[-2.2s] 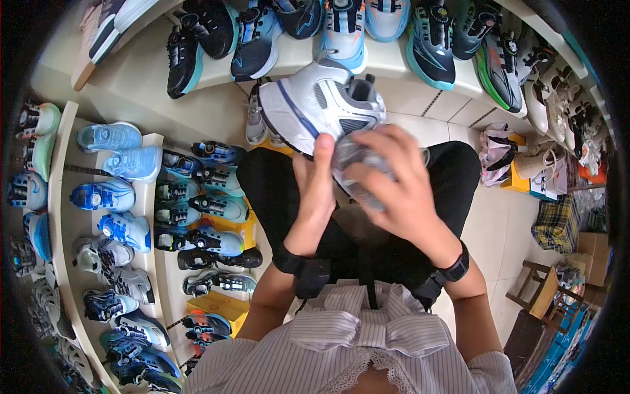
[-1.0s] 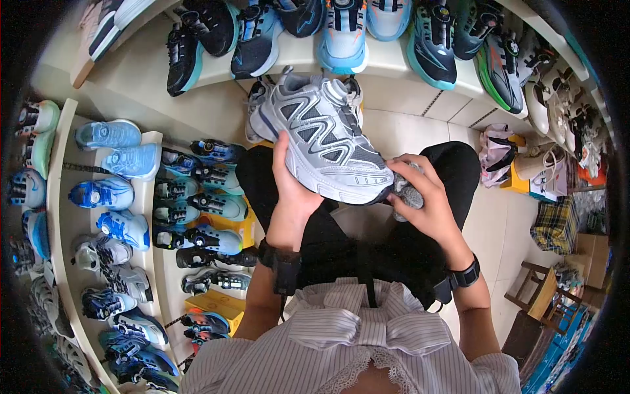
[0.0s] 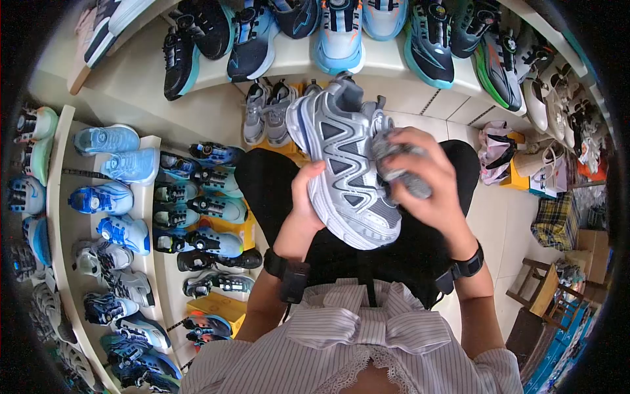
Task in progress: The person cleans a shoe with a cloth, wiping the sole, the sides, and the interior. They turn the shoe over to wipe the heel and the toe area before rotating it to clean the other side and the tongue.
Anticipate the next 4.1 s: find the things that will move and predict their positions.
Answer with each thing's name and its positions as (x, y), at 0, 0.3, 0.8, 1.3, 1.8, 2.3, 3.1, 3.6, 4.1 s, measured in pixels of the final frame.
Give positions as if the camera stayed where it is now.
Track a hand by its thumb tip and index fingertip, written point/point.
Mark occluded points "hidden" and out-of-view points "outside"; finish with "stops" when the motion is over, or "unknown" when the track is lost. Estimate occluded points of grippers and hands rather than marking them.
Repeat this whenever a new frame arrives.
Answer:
white and grey sneaker: (345, 163) (340, 166) (342, 170) (348, 174) (349, 176) (358, 181) (384, 166) (384, 168) (375, 168)
grey cloth: (399, 163) (407, 179) (418, 166) (415, 159) (423, 175) (426, 198) (432, 197) (419, 202) (438, 153)
left hand: (316, 161)/(345, 148) (306, 161)/(336, 150) (309, 167)/(342, 153) (326, 179)/(354, 166) (319, 183)/(350, 170) (332, 190)/(355, 180) (363, 211)/(344, 158) (370, 208)/(347, 154) (362, 207)/(363, 180)
right hand: (397, 185)/(392, 164) (410, 196)/(399, 180) (417, 181)/(410, 158) (418, 176)/(412, 156) (421, 174)/(417, 150) (423, 212)/(404, 144) (420, 193)/(418, 165) (407, 198)/(404, 162) (428, 156)/(444, 123)

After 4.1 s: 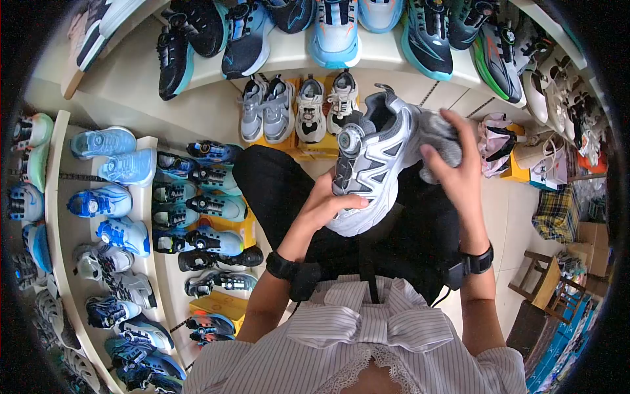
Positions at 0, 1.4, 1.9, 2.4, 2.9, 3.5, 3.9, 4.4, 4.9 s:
white and grey sneaker: (374, 163) (371, 162) (362, 155) (363, 154) (365, 153) (354, 155) (346, 160) (333, 153) (338, 153)
grey cloth: (438, 146) (443, 130) (432, 143) (413, 147) (396, 183) (407, 152) (417, 135) (383, 152) (389, 157)
left hand: (361, 202)/(362, 175) (357, 211)/(355, 168) (349, 205)/(347, 165) unknown
right hand: (428, 149)/(444, 115) (441, 135)/(449, 102) (431, 152)/(432, 123) (415, 164)/(413, 145) (392, 209)/(385, 195) (409, 170)/(407, 153) (417, 144)/(419, 125) (392, 168)/(389, 152) (391, 174)/(387, 154)

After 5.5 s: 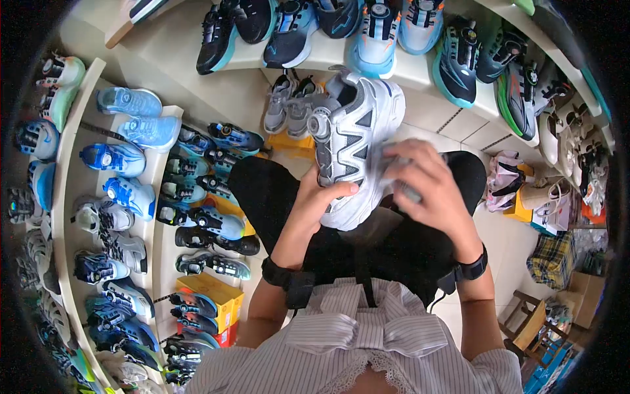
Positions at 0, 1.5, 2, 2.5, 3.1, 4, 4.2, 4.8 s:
white and grey sneaker: (356, 146) (348, 151) (356, 152) (365, 167) (366, 185) (344, 149) (363, 160) (366, 170)
grey cloth: (399, 177) (396, 177) (394, 178) (438, 160) (430, 217) (445, 170) (452, 136) (422, 148)
left hand: (353, 187)/(349, 163) (340, 189)/(341, 168) (343, 193)/(349, 168) (326, 218)/(334, 163) (304, 192)/(323, 139) (328, 182)/(327, 130) (341, 187)/(344, 133) (345, 184)/(344, 132)
right hand: (398, 193)/(394, 174) (403, 192)/(395, 177) (393, 190)/(389, 174) (422, 154)/(429, 126) (439, 194)/(428, 145) (443, 178)/(446, 137) (447, 148)/(469, 103) (426, 162)/(413, 134)

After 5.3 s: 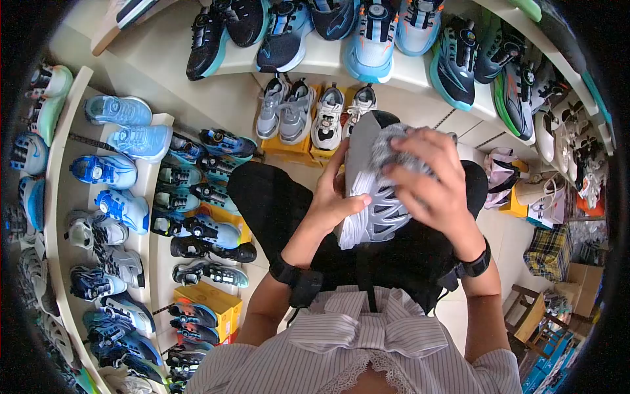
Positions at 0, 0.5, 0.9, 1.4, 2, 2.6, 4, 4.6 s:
white and grey sneaker: (372, 182) (379, 178) (373, 173) (388, 185) (380, 187) (373, 185) (319, 157) (313, 159)
grey cloth: (402, 153) (426, 143) (423, 156) (423, 142) (422, 166) (419, 189) (383, 226) (400, 218)
left hand: (367, 199)/(345, 140) (368, 220)/(353, 145) (365, 213)/(348, 140) (367, 231)/(364, 150) (355, 230)/(353, 143) (347, 210)/(351, 148) (281, 166)/(290, 136) (305, 172)/(324, 154)
right hand: (401, 183)/(394, 169) (431, 157)/(415, 135) (431, 176)/(417, 157) (419, 164)/(406, 141) (401, 187)/(385, 173) (408, 183)/(395, 162) (385, 200)/(373, 191) (391, 206)/(385, 185)

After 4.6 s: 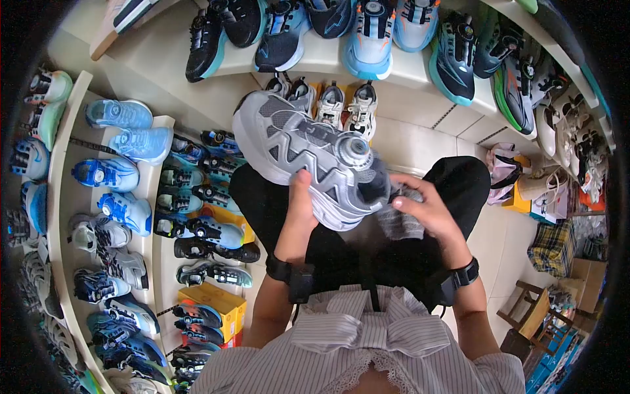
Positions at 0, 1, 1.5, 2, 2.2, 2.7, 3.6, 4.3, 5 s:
white and grey sneaker: (313, 158) (338, 172) (346, 179) (344, 185) (353, 188) (337, 175) (331, 148) (324, 145) (312, 141)
grey cloth: (402, 215) (404, 189) (409, 192) (426, 171) (409, 171) (405, 186) (410, 175) (377, 194) (390, 202)
left hand: (305, 170)/(324, 152) (324, 159)/(348, 155) (334, 163)/(354, 165) (316, 156)/(352, 154) (323, 154)/(360, 151) (300, 153)/(336, 145) (343, 155)/(332, 136) (339, 150)/(302, 135) (315, 142)/(299, 127)
right hand: (392, 203)/(386, 182) (415, 200)/(394, 166) (413, 189)/(395, 155) (421, 172)/(439, 123) (402, 168)/(406, 130) (403, 185)/(405, 153) (380, 203)/(372, 189) (373, 212)/(365, 196) (387, 195)/(384, 181)

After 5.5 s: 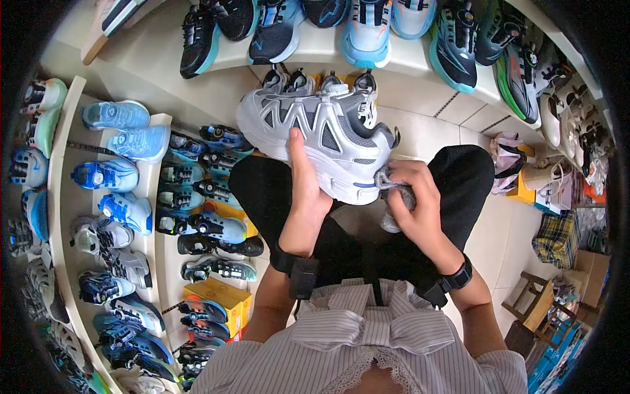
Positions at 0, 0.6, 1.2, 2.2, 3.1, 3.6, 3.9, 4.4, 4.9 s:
white and grey sneaker: (320, 141) (342, 160) (365, 161) (366, 148) (349, 133) (350, 155) (358, 164) (351, 164) (359, 164)
grey cloth: (394, 197) (407, 196) (407, 214) (413, 166) (424, 166) (413, 138) (416, 153) (405, 160) (432, 163)
left hand: (290, 128)/(320, 116) (307, 134)/(347, 133) (341, 153)/(315, 131) (357, 185)/(333, 135) (313, 167)/(302, 129) (342, 176)/(321, 136) (353, 190)/(333, 142) (350, 185)/(330, 145) (348, 184)/(331, 147)
right hand: (393, 190)/(394, 177) (401, 178)/(400, 151) (395, 187)/(391, 170) (418, 159)/(419, 138) (438, 158)/(450, 137) (405, 180)/(428, 171) (428, 150)/(436, 131) (404, 161)/(415, 136) (439, 144)/(439, 123)

